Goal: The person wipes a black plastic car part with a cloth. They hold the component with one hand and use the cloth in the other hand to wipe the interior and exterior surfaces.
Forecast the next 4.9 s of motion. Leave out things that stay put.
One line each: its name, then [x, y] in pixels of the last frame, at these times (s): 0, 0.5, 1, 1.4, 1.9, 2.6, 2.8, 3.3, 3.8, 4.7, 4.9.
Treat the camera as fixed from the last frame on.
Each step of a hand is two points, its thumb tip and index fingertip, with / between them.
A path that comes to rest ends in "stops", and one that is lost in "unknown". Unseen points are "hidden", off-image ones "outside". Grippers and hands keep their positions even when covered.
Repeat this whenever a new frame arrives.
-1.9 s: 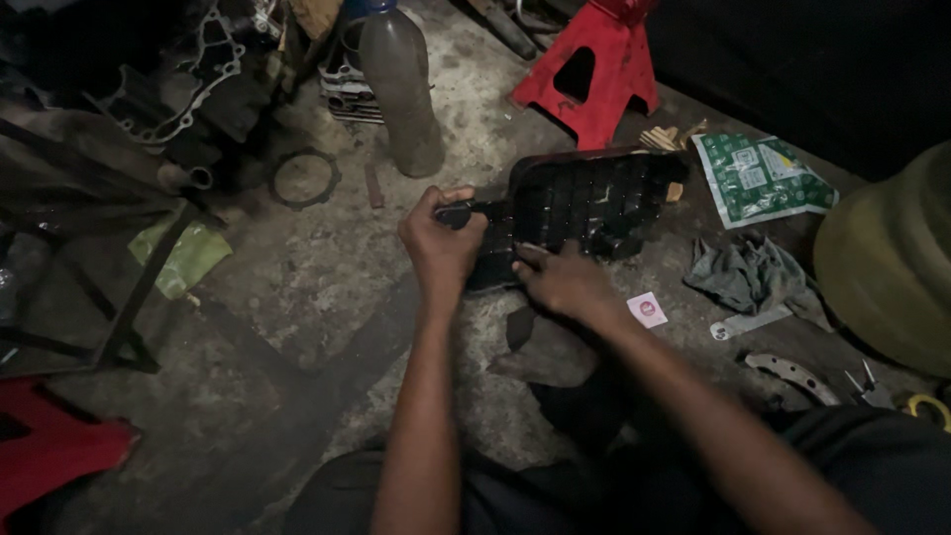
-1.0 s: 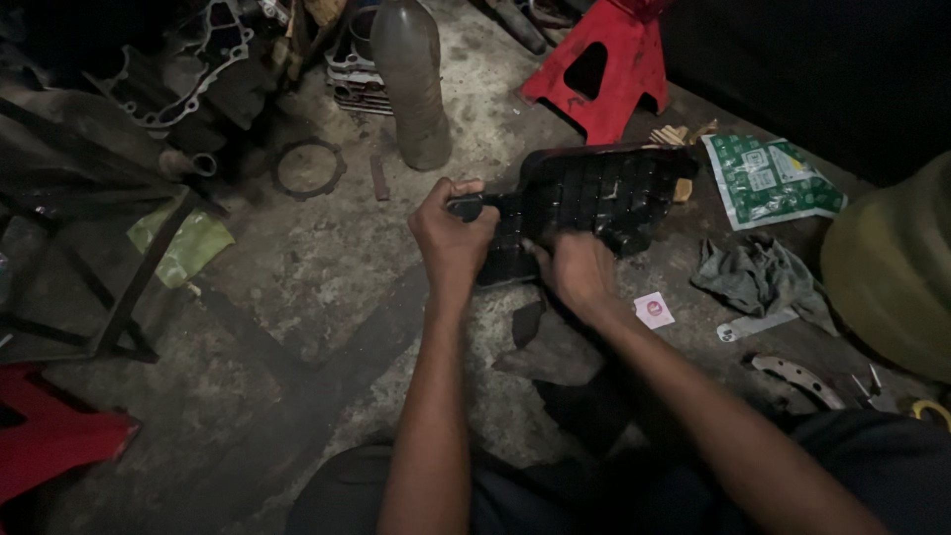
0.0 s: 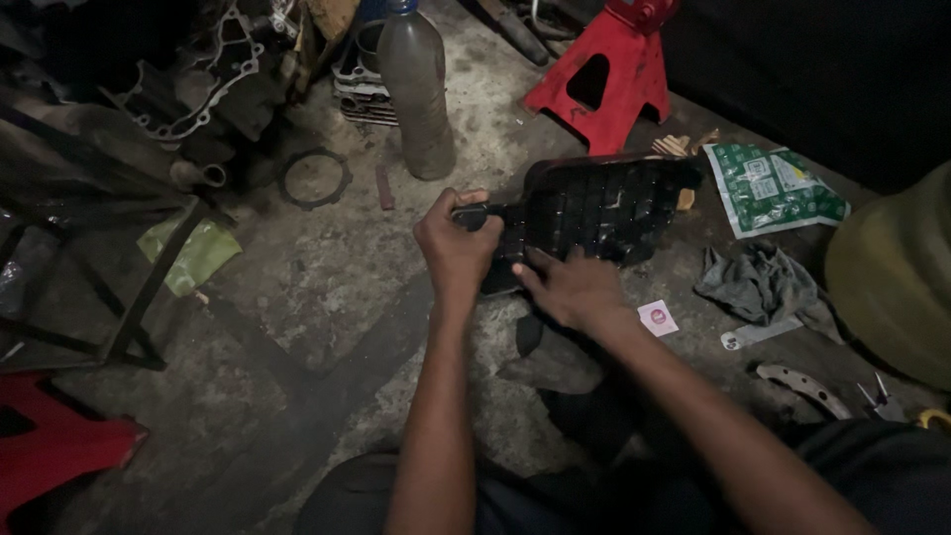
black ribbed plastic car part: [587, 218] [588, 221] [585, 221] [584, 220] [582, 213] [582, 220] [574, 239] [562, 241] stops
dark brown dirty rag: [559, 357] [553, 359] [559, 358] [557, 358] [558, 354] [556, 354] [562, 352] [602, 300] [600, 279] [622, 268] [613, 261]
left hand: [490, 214]/[479, 201] [494, 219]/[482, 194] [493, 218]/[477, 200] [493, 217]/[482, 203] [490, 213]/[478, 204] [488, 213]/[475, 205] [483, 216]/[461, 217] [472, 219]/[458, 218] [479, 225]/[469, 212] stops
right hand: [520, 270]/[532, 249] [528, 275]/[542, 247] [555, 268]/[550, 260] [539, 252]/[543, 238] [507, 277]/[540, 270] [551, 284]/[549, 258] [561, 283]/[556, 273] [550, 221]/[562, 170] [618, 218]/[613, 156] [627, 216]/[635, 146] [613, 238]/[613, 221]

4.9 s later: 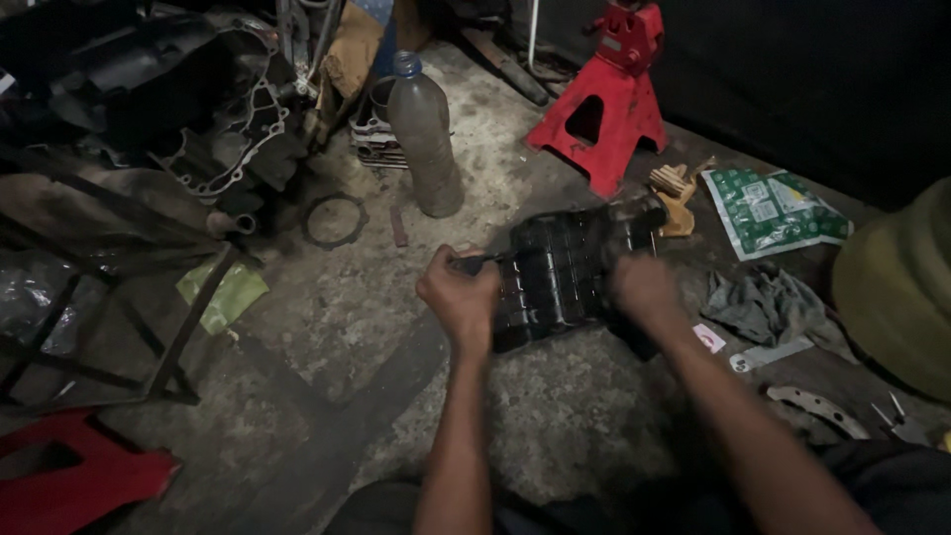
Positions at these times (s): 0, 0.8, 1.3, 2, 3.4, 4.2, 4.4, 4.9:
black ribbed plastic car part: [565, 273] [560, 312] stops
dark brown dirty rag: [621, 290] [697, 337] [684, 342] [689, 343] [683, 344] [717, 331] stops
left hand: [484, 260]/[474, 251] [462, 284]/[428, 265] [461, 284]/[439, 265] [457, 282]/[434, 260] [463, 283]/[441, 265] stops
right hand: [620, 268]/[620, 251] [655, 279]/[668, 280] [648, 311]/[631, 281] [653, 314]/[626, 279] [645, 308]/[640, 297] [548, 273]/[556, 256] [543, 272]/[552, 255] [543, 265]/[548, 256]

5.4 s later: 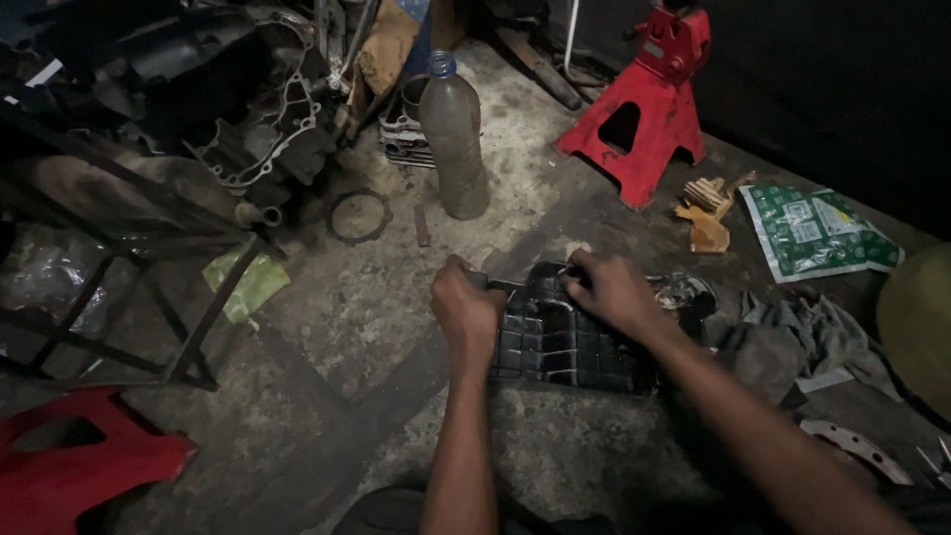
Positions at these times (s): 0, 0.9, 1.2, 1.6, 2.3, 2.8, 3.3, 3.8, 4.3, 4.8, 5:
black ribbed plastic car part: [585, 333] [587, 322] [580, 322] [582, 318] [621, 332] [621, 332] [621, 332] [621, 332] [620, 317] [772, 292] [767, 296]
dark brown dirty rag: [750, 357] [751, 355] [694, 401] [570, 486] stops
grey-green cloth: [816, 331] [816, 331] [816, 331] [788, 326] [719, 228] [684, 310] [707, 297] outside [761, 292] [795, 278] [797, 278]
left hand: [492, 291]/[471, 271] [492, 289]/[471, 269] [477, 287]/[452, 267] [477, 285]/[451, 260] [697, 467]/[686, 400] [652, 305]/[627, 247] [654, 271]/[625, 247] [525, 257]/[493, 224] [495, 264]/[469, 231] [616, 292]/[594, 300] [556, 268]/[544, 230]
right hand: [568, 283]/[577, 265] [675, 254]/[680, 242] [699, 417]/[682, 402] [758, 315]/[768, 307] [756, 204]/[786, 232] [688, 233]/[671, 245] [696, 256]/[687, 263] [686, 259]/[686, 261] [710, 272]/[728, 271] [722, 280]/[744, 279] [721, 281]/[746, 278]

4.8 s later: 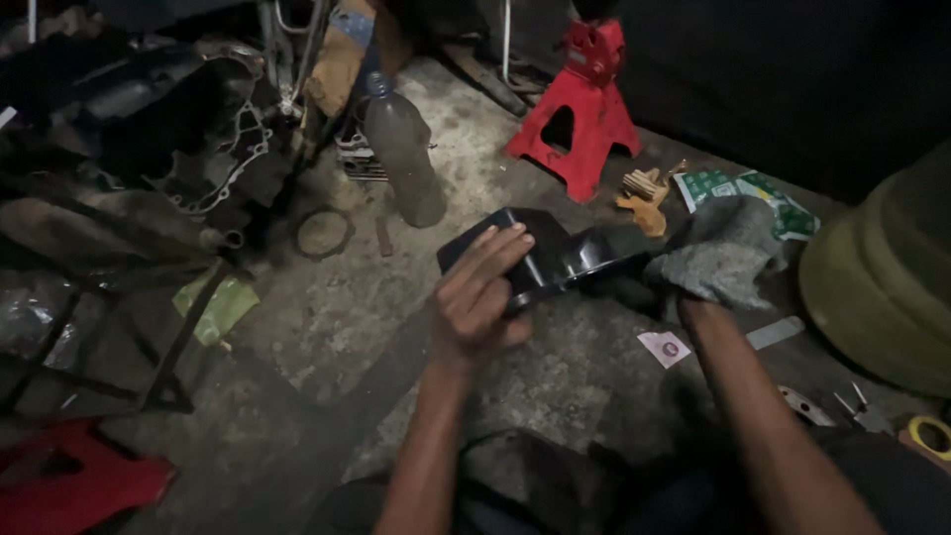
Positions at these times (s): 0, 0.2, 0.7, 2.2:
grey-green cloth: [721, 253] [722, 252] [528, 317] [509, 300]
left hand: [521, 278]/[497, 287] [477, 263]/[460, 230] [440, 249]/[443, 259] [410, 254]/[442, 262]
right hand: [655, 261]/[677, 258] [654, 262]/[678, 257] [515, 330]/[522, 300] [493, 311]/[501, 299]

